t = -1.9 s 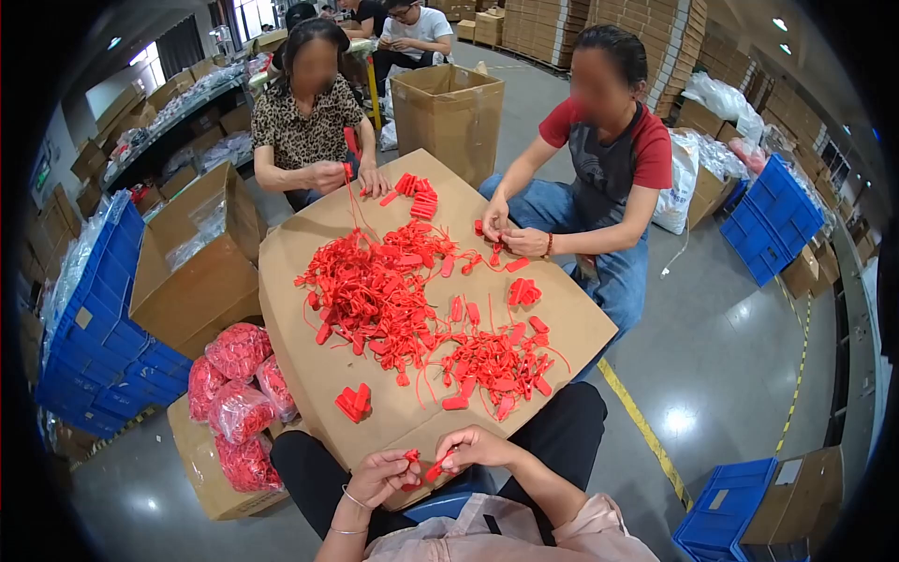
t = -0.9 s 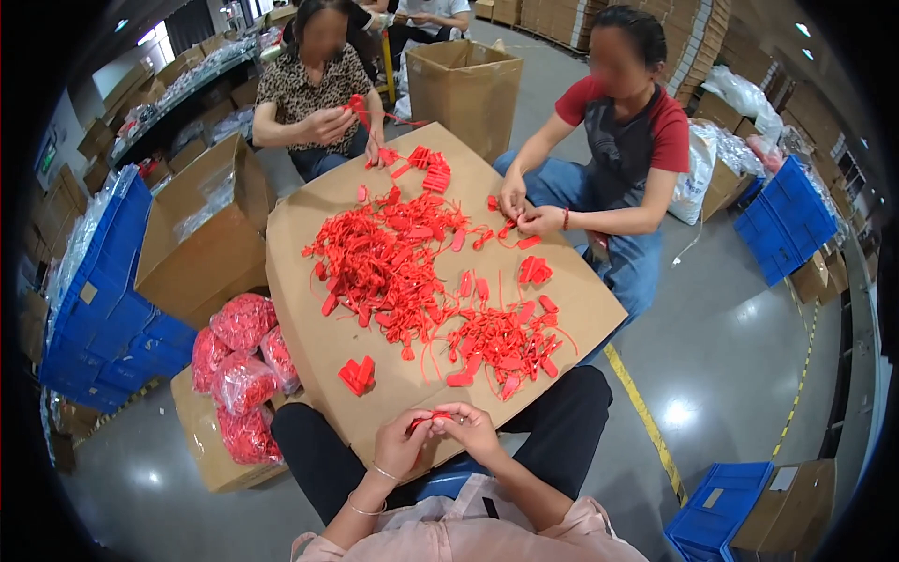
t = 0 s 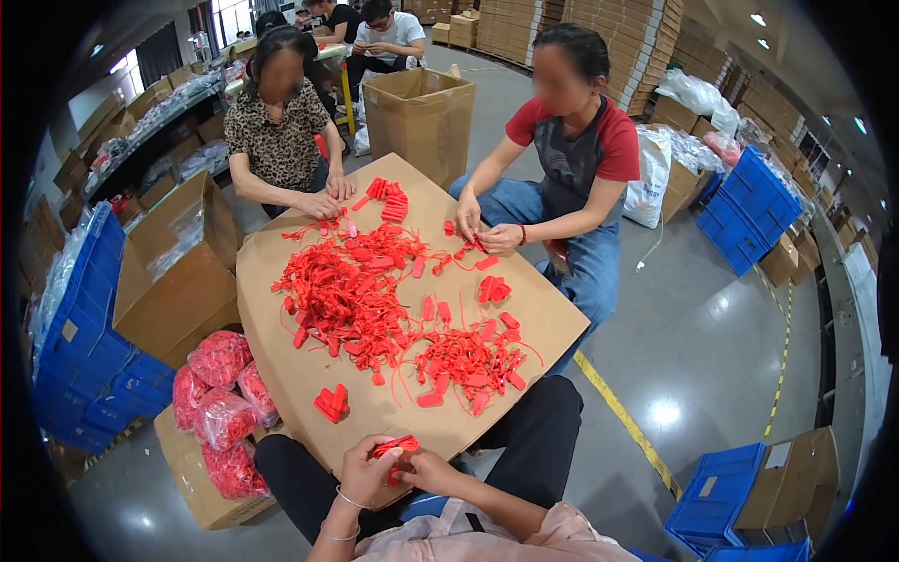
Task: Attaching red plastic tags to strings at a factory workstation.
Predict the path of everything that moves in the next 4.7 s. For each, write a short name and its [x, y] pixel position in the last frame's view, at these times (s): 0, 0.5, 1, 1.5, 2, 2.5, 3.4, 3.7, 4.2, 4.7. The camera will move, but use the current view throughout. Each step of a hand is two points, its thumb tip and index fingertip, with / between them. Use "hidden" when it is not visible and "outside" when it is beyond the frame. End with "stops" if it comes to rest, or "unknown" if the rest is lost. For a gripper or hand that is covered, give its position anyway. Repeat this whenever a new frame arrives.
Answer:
red plastic tags with string: [396, 448] [369, 453] [393, 472] [400, 467] [406, 460] [419, 443] [411, 442] [407, 439] [420, 359] hidden
left hand: [397, 452]/[393, 442] [364, 454]/[363, 448] [387, 482]/[382, 479] [401, 476]/[393, 472] [411, 465]/[409, 457] [419, 449]/[416, 446] [412, 449]/[409, 445] [407, 448]/[405, 443] [372, 461]/[375, 455] [383, 468]/[390, 471]
right hand: [400, 478]/[393, 459] [408, 479]/[400, 472] [408, 460]/[399, 448] [409, 462]/[404, 454] [414, 453]/[405, 450] [429, 436]/[425, 419] [441, 295]/[438, 279] [421, 442]/[415, 441] [426, 349]/[417, 351] [377, 350]/[369, 351]

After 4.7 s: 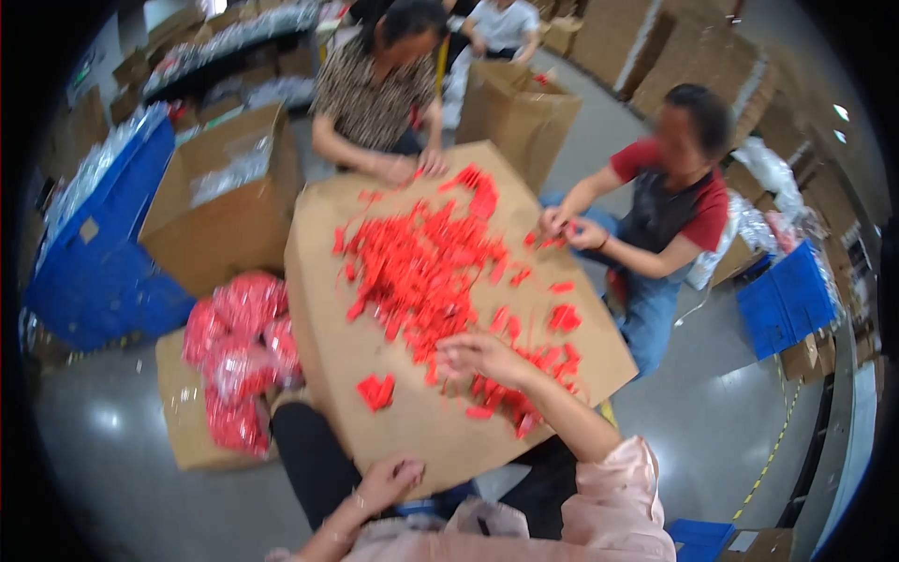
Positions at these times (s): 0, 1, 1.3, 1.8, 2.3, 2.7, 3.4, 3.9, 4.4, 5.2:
red plastic tags with string: [479, 412] [403, 369] [404, 378] [404, 425] [420, 450] [425, 453] [427, 452] [419, 443] [429, 444] [429, 449]
left hand: [417, 468]/[421, 471] [400, 381]/[393, 375] [408, 387]/[401, 383] [406, 429]/[413, 430] [431, 456]/[437, 456] [436, 460]/[442, 460] [437, 458]/[444, 459] [418, 445]/[418, 438] [424, 449]/[431, 436] [433, 455]/[441, 442]
right hand: [451, 352]/[439, 349] [472, 376]/[473, 370] [458, 378]/[460, 372] [423, 444]/[423, 441] [440, 439]/[429, 439] [445, 439]/[432, 436] [454, 434]/[441, 427] [458, 442]/[456, 438] [454, 454]/[454, 449] [449, 455]/[452, 452]

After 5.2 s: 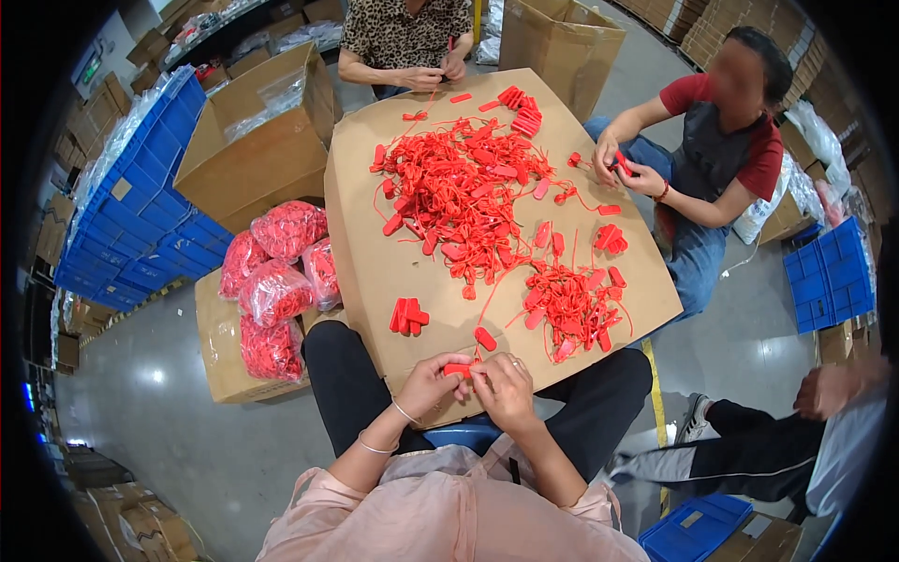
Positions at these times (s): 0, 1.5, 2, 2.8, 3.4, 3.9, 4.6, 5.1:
red plastic tags with string: [458, 370] [451, 371] [465, 372] [490, 374] [487, 369] [472, 402] [468, 367] [478, 371]
left hand: [462, 376]/[471, 362] [451, 375]/[463, 365] [454, 367]/[469, 354] [477, 373]/[481, 373] [468, 371]/[467, 379] [480, 384]/[486, 385] [464, 355]/[471, 360] [470, 355]/[473, 358]
right hand: [478, 375]/[481, 371] [465, 392]/[470, 383] [468, 382]/[477, 375] [526, 361]/[522, 360] [518, 364]/[517, 361] [494, 375]/[491, 370] [490, 369]/[482, 366] [487, 372]/[489, 362]

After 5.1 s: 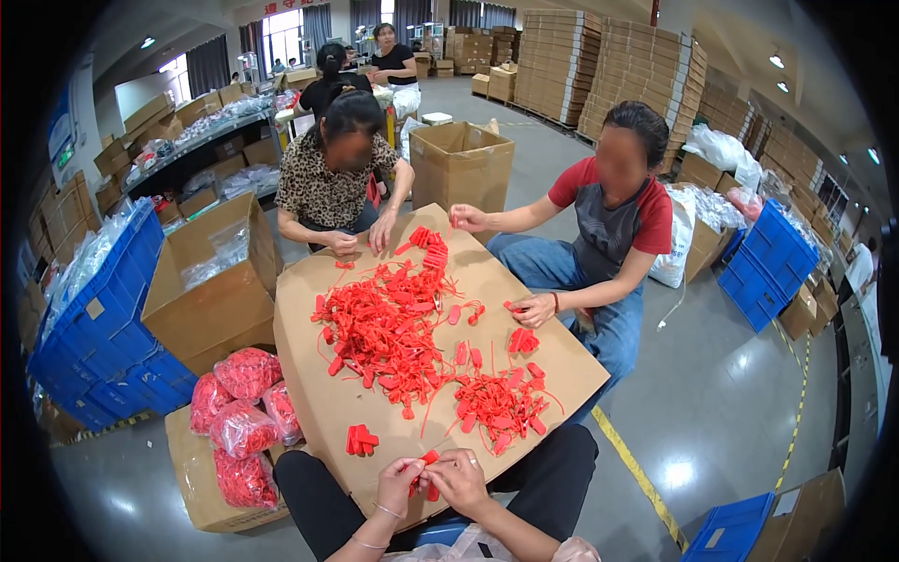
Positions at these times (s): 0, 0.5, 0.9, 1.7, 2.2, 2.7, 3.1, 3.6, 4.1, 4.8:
red plastic tags with string: [427, 475] [433, 476] [426, 479] [407, 479] [426, 490] [422, 490] [424, 497] [424, 500] [432, 487] [428, 478]
left hand: [418, 464]/[421, 465] [425, 468]/[429, 467] [425, 475]/[421, 472] [413, 471]/[410, 473] [421, 478]/[424, 480] [409, 470]/[411, 475] [417, 483]/[422, 491] [418, 494]/[417, 497] [419, 485]/[421, 482] [423, 472]/[420, 469]
right hand: [435, 474]/[434, 465] [437, 478]/[435, 468] [437, 471]/[436, 467] [425, 480]/[424, 473] [433, 475]/[429, 472] [431, 487]/[427, 483] [437, 501]/[431, 497] [443, 505]/[438, 499] [448, 477]/[448, 471] [438, 479]/[435, 468]

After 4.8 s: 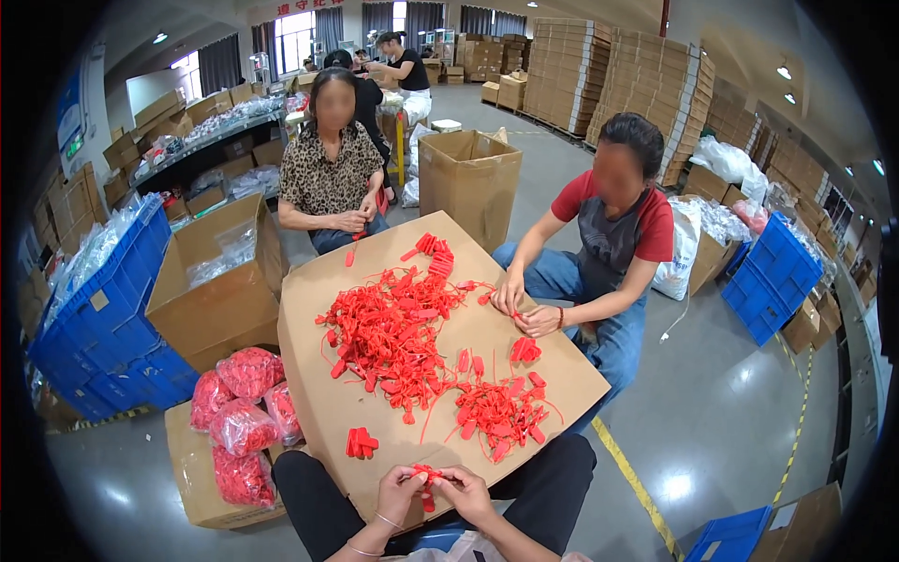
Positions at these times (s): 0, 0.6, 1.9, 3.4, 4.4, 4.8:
red plastic tags with string: [427, 482] [425, 481] [402, 462] [433, 480] [353, 438] hidden
left hand: [423, 475]/[420, 473] [419, 481]/[419, 475] [395, 463]/[394, 456] [425, 478]/[427, 470] [356, 451]/[349, 440] [371, 443]/[368, 438]
right hand: [437, 483]/[434, 473] [436, 489]/[428, 480] [449, 494]/[447, 475] [440, 482]/[431, 480] [457, 482]/[448, 479] [443, 482]/[437, 475]

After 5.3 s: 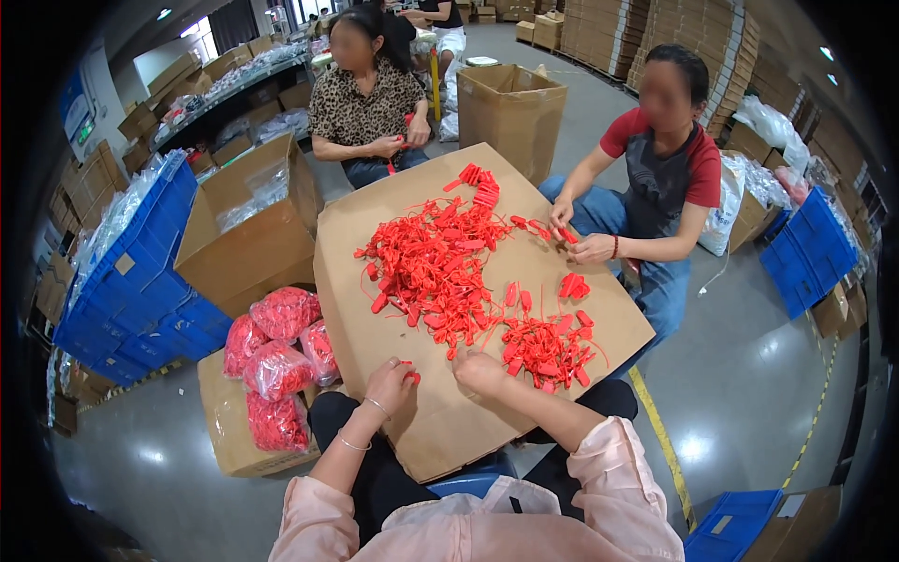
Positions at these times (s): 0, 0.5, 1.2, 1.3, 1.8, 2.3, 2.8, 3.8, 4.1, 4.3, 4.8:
small stack of bundled red tags: [410, 374] [412, 375] [413, 381] [420, 379] [420, 370] [414, 355] stops
red plastic tags with string: [454, 351] [460, 394] [435, 386] [440, 384] [432, 384] [434, 394] [455, 401] [450, 418] [456, 419] [454, 422] [455, 428]
left hand: [410, 379]/[412, 370] [411, 379]/[410, 372] [411, 388]/[410, 377] [418, 390]/[418, 378] [415, 386]/[418, 372] [407, 368]/[408, 354] [429, 418]/[438, 422] [450, 422]/[454, 411] [452, 424]/[459, 414] [455, 429]/[459, 413] [457, 436]/[457, 403]
right hand: [468, 378]/[466, 369] [437, 448]/[441, 441] [422, 385]/[425, 385] [427, 383]/[430, 383] [423, 385]/[431, 386] [444, 405]/[451, 406] [448, 428]/[451, 422] [476, 419]/[479, 414] [478, 420]/[479, 413] [479, 422]/[479, 418] [478, 429]/[479, 424]

